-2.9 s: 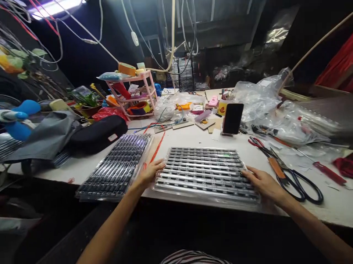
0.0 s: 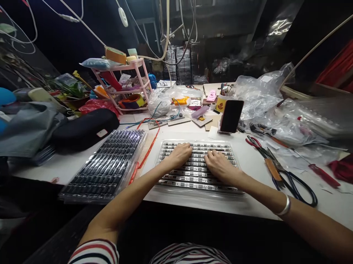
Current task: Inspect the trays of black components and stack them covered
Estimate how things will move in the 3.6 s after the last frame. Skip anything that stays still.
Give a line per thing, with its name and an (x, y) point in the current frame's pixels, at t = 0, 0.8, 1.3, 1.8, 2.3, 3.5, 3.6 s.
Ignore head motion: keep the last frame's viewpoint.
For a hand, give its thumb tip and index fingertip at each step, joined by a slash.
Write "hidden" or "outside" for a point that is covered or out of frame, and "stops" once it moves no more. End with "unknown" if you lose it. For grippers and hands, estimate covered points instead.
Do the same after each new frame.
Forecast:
clear plastic tray cover: (199, 167) (199, 167) (199, 167) (199, 167) (198, 170) (95, 158) (112, 162)
left hand: (187, 151)/(189, 154) (200, 158)/(197, 149) (207, 162)/(199, 147) (207, 162)/(200, 149) (157, 167)/(160, 158) (60, 193)/(65, 183) (66, 194)/(71, 188)
right hand: (210, 160)/(208, 162) (212, 154)/(212, 148) (222, 152)/(222, 154) (220, 153)/(218, 153) (232, 168)/(234, 157) (253, 169)/(252, 159) (254, 174)/(252, 165)

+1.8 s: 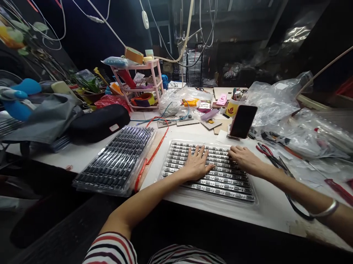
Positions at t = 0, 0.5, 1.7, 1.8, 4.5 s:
clear plastic tray cover: (208, 172) (206, 172) (109, 150) (124, 155) (120, 153)
left hand: (216, 165)/(209, 151) (166, 165)/(169, 156) (78, 180)/(82, 171) (83, 181)/(87, 176) (94, 181)/(88, 184)
right hand: (229, 158)/(227, 158) (242, 174)/(243, 163) (266, 177)/(265, 167) (266, 182)/(263, 173) (256, 186)/(252, 175)

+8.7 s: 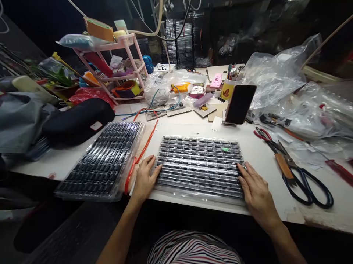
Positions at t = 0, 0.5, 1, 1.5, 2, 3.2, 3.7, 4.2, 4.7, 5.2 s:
clear plastic tray cover with green sticker: (200, 165) (96, 132) (99, 152) (100, 157) stops
orange-handled blade knife: (283, 166) (283, 166) (283, 166) (283, 166) (283, 166) hidden (183, 124) (178, 127) (178, 126) (178, 124)
left hand: (160, 165)/(158, 157) (85, 174)/(62, 168) (115, 165)/(113, 154) (158, 148)/(160, 141) (169, 148)/(163, 137) (175, 148)/(169, 134) (177, 153)/(174, 141) (179, 157)/(175, 142) stops
right hand: (241, 179)/(238, 165) (262, 178)/(260, 161) (253, 178)/(248, 167) (244, 167)/(242, 155) (239, 159)/(238, 150) unknown

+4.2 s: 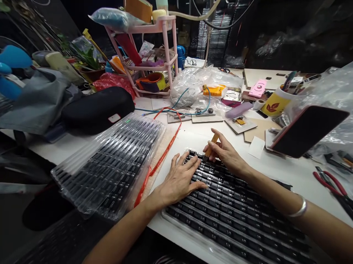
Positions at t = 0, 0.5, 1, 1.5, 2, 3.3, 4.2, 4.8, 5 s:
orange-handled blade knife: (212, 144) (211, 144) (213, 141) (319, 178) (352, 201) outside (318, 194) (293, 184) (288, 183)
left hand: (208, 188)/(202, 162) (208, 187)/(202, 162) (208, 186)/(202, 161) (203, 176)/(193, 152) (203, 173)/(198, 153) (234, 204)/(233, 168) (301, 263)/(284, 206) (307, 263)/(285, 206) (304, 259)/(285, 205)
right hand: (208, 141)/(210, 130) (206, 142)/(207, 132) (209, 137)/(211, 129) (314, 172)/(316, 155) outside outside (323, 197)/(314, 168) (300, 185)/(289, 161) (290, 187)/(279, 161)

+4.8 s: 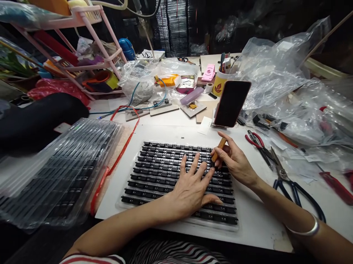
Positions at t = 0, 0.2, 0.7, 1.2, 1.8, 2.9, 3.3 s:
orange-handled blade knife: (218, 150) (213, 150) (265, 173) (269, 198) (267, 198) (263, 211) (266, 209)
left hand: (223, 204)/(216, 168) (222, 202)/(216, 167) (195, 201)/(191, 165) (190, 224)/(184, 178) (175, 218)/(167, 179) (130, 210)/(119, 186) (125, 214)/(111, 191)
right hand: (217, 149)/(217, 132) (211, 153)/(206, 134) (264, 169)/(269, 149) (267, 196)/(281, 178) (264, 196)/(280, 178) (252, 203)/(271, 191) (258, 207)/(269, 190)

